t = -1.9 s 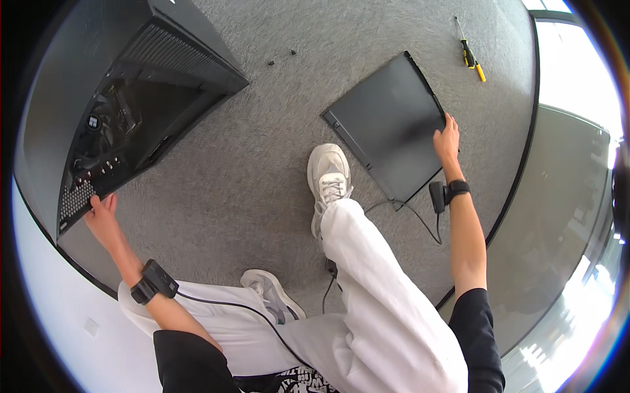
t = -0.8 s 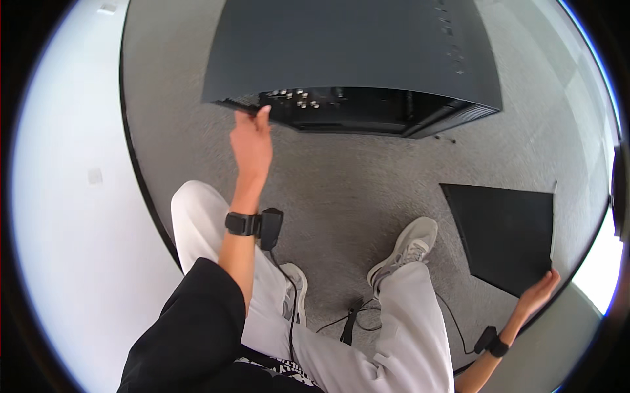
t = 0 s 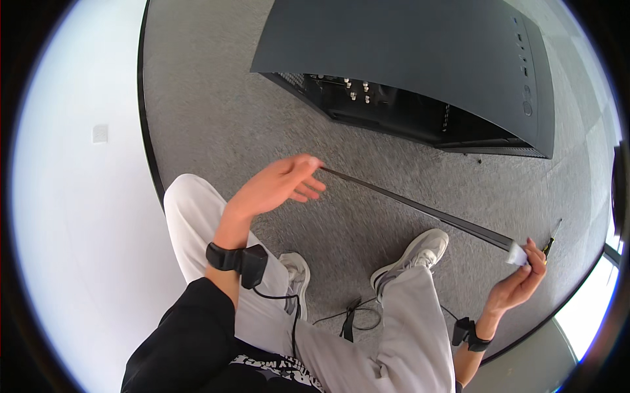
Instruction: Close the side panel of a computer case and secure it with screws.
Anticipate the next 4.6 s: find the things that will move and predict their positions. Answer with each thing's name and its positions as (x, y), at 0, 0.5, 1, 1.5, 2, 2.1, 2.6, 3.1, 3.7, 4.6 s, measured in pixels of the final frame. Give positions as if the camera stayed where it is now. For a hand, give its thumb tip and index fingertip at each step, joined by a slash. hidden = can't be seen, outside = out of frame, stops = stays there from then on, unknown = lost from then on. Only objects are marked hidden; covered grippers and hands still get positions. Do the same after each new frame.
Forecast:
black side panel: (418, 206) (370, 228) (363, 228) (336, 216) (288, 201) (281, 196) (248, 199) (356, 231) (395, 198) (386, 130)
left hand: (311, 154)/(317, 165) (265, 161)/(273, 159) (231, 208)/(262, 156) (289, 264)/(255, 195) (221, 265)/(204, 190) (214, 259)/(198, 191) (160, 270)/(155, 231) (221, 268)/(210, 258) (245, 196)/(234, 213) (258, 122)/(238, 121)
right hand: (529, 262)/(526, 250) (461, 250)/(471, 235) (438, 275)/(454, 258) (385, 303)/(394, 281) (400, 254)/(400, 247) (396, 245)/(395, 238) (401, 209)/(395, 189) (409, 220)/(413, 195) (461, 208)/(470, 190) (459, 151)/(473, 153)

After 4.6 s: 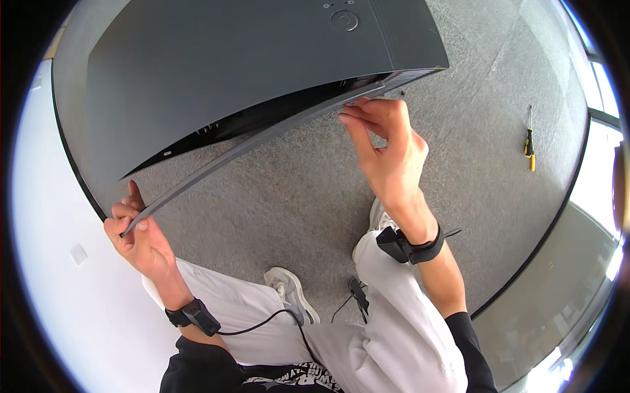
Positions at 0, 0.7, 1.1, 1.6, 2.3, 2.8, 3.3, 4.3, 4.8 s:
black side panel: (251, 142) (248, 130) (246, 132) (240, 130) (243, 124) (246, 126) (244, 123) (209, 132) (221, 147)
left hand: (142, 215)/(130, 225) (125, 200)/(116, 200) (126, 187)/(110, 188) (126, 183)/(97, 190) (125, 189)/(110, 178) (117, 186)/(103, 180) (120, 181)/(117, 170) (127, 176)/(131, 156) (109, 219)/(120, 196)
right hand: (345, 115)/(364, 108) (350, 116)/(374, 101) (336, 100)/(440, 20) (335, 89)/(406, 17) (349, 81)/(392, 19) (358, 85)/(405, 25) (366, 81)/(417, 29) (386, 73)/(436, 18) (376, 107)/(463, 54)

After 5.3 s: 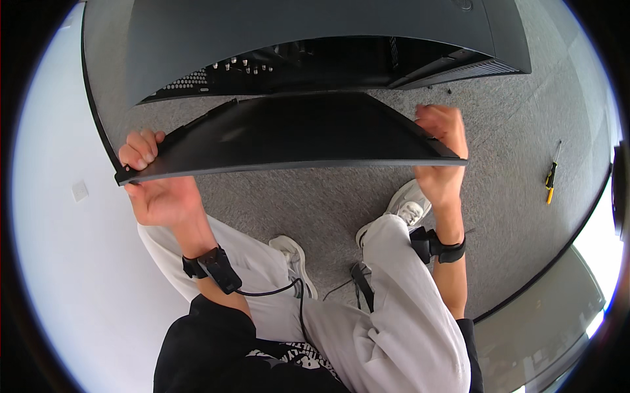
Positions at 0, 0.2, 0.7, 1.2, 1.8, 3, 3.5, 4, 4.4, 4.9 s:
black side panel: (300, 133) (299, 141) (302, 147) (303, 150) (318, 142) (309, 91) (305, 87) (298, 83) (299, 81) (291, 87)
left hand: (123, 184)/(140, 167) (127, 188)/(143, 170) (137, 200)/(151, 180) (137, 205)/(151, 184) (147, 192)/(159, 175) (121, 161)/(133, 143) (118, 151)/(129, 117) (125, 127)/(138, 119) (121, 127)/(132, 112) (112, 134)/(109, 117)
right hand: (406, 140)/(419, 111) (408, 137)/(407, 123) (418, 136)/(416, 124) (420, 144)/(424, 127) (424, 136)/(427, 119) (421, 92)/(456, 102) (417, 85)/(469, 51) (417, 86)/(461, 50) (421, 87)/(468, 54) (412, 88)/(464, 62)

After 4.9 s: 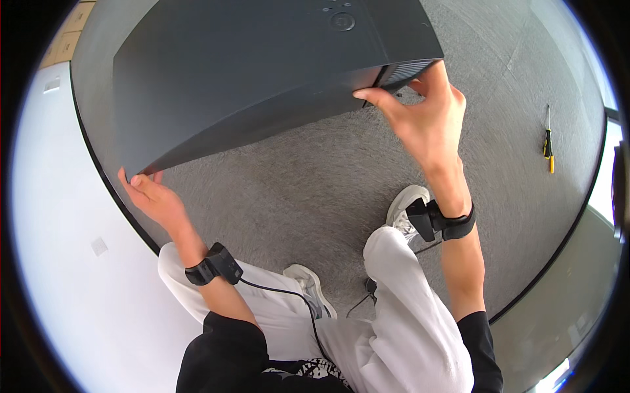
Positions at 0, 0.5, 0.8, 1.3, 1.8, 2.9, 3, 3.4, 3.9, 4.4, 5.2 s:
black computer case: (266, 67) (266, 67) (266, 67) (266, 67) (266, 67) (274, 68) (274, 67) (252, 70) (238, 75) (257, 75) (237, 89)
black side panel: (261, 118) (258, 116) (263, 114) (246, 127) (249, 127) (274, 116) (276, 117) (284, 98) (284, 99) (299, 103) (249, 122)
left hand: (129, 174)/(125, 162) (133, 168)/(133, 160) (134, 168)/(145, 145) (150, 157)/(143, 144) (148, 157)/(144, 145) (175, 157)/(154, 140) (176, 159)/(156, 142) (184, 153)/(167, 142) (217, 157)/(192, 158) (241, 154)/(203, 153) (149, 161)/(163, 125)
right hand: (356, 92)/(397, 54) (358, 87)/(389, 57) (361, 87)/(393, 54) (385, 81)/(409, 49) (394, 76)/(416, 38) (366, 86)/(399, 66) (363, 89)/(396, 62) (367, 48)/(397, 25) (388, 4)/outside (357, 58)/outside (258, 69)/outside

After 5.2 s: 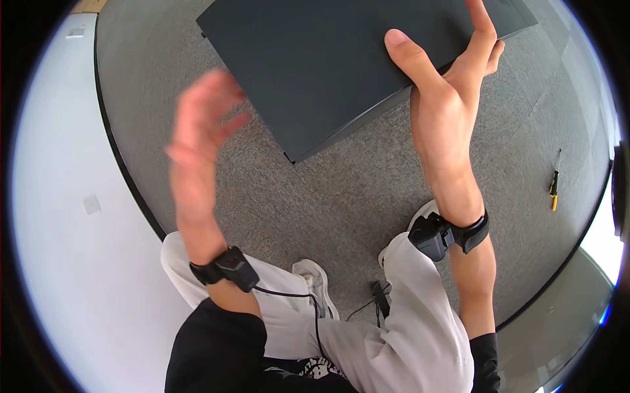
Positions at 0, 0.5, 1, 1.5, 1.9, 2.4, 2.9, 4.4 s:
black computer case: (335, 59) (328, 57) (315, 34) (295, 33) (323, 9) (326, 15) (335, 20) (327, 102)
black side panel: (379, 110) (382, 120) (402, 100) (401, 83) (426, 64) (419, 50) (395, 51) (425, 151)
left hand: (202, 120)/(217, 74) (217, 2)/(221, 7) (184, 100)/(179, 105) (209, 185)/(155, 118) (382, 236)/(387, 164) (375, 205)/(388, 164) (364, 208)/(382, 169) (390, 169)/(390, 143)
right hand: (448, 65)/(482, 7) (403, 43)/outside (375, 26)/outside (339, 28)/outside (352, 16)/outside outside (366, 149)/(363, 147) (436, 114)/(441, 106)

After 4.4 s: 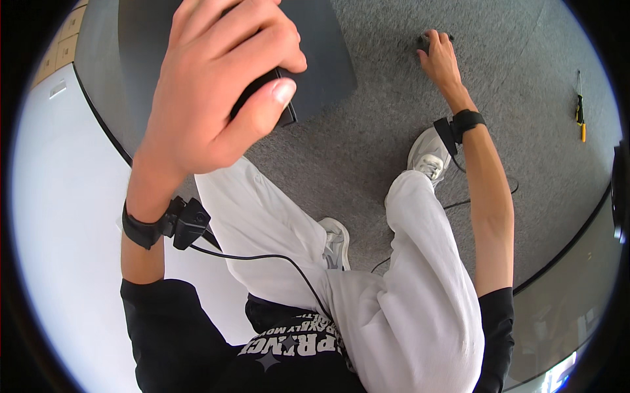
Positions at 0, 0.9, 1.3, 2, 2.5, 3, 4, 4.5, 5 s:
black computer case: (222, 59) (197, 108) (203, 107) (209, 120) (213, 115) (221, 111) (222, 109) stops
black side panel: (320, 59) (303, 113) (304, 100) hidden hidden hidden hidden hidden hidden
small black thumbscrew: (422, 42) (361, 170) (263, 196) (249, 182) (245, 177) (254, 163) (257, 153) (267, 143) (271, 139)
left hand: (273, 88)/(280, 66) (289, 93)/(279, 71) (290, 83)/(276, 65) (289, 88)/(275, 68) (294, 75)/(277, 59) (298, 68)/(283, 55) (295, 64)/(281, 51) stops
right hand: (423, 43)/(425, 33) (393, 119)/(398, 99) (323, 128)/(317, 136) (312, 109)/(328, 126) (313, 104)/(328, 119) (315, 97)/(328, 112) (301, 93)/(334, 114) (297, 101)/(329, 113) (305, 102)/(330, 112)

